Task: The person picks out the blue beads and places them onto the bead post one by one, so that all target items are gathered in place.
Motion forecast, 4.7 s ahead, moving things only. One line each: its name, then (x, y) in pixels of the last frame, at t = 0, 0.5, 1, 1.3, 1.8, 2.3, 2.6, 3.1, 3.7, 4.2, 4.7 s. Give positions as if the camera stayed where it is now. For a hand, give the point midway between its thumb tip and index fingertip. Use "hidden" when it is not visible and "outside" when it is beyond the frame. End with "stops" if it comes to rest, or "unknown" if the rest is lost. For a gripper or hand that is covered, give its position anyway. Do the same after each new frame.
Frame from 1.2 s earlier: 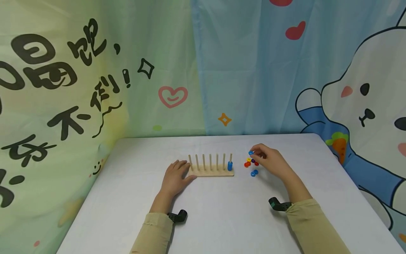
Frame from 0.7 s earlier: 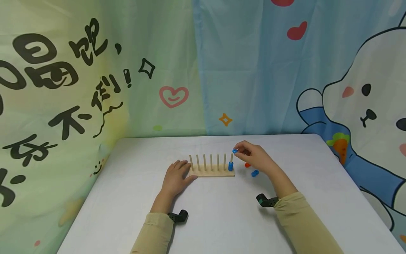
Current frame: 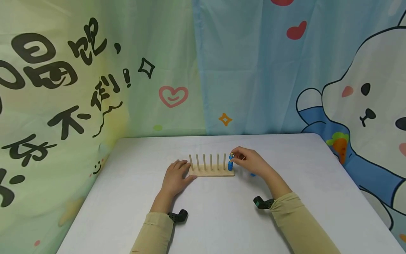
blue bead: (256, 172) (256, 172) (256, 172) (256, 172) (256, 172) (257, 171) (257, 171) (257, 171) (258, 167) (253, 158) (239, 151)
right hand: (235, 157) (235, 160) (242, 158) (254, 161) (261, 167) (259, 170) (260, 170) (260, 170) (261, 167) (255, 159) (242, 153)

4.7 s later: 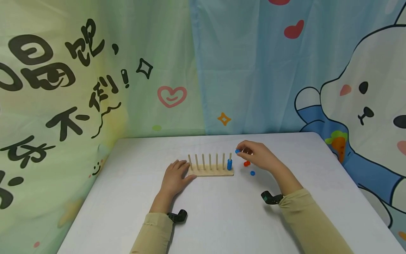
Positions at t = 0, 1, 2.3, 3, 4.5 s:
blue bead: (238, 151) (230, 157) stops
blue bead: (252, 173) (252, 173) (252, 173) (253, 173) (240, 153)
right hand: (241, 152) (233, 157) (254, 167) (256, 172) (243, 154)

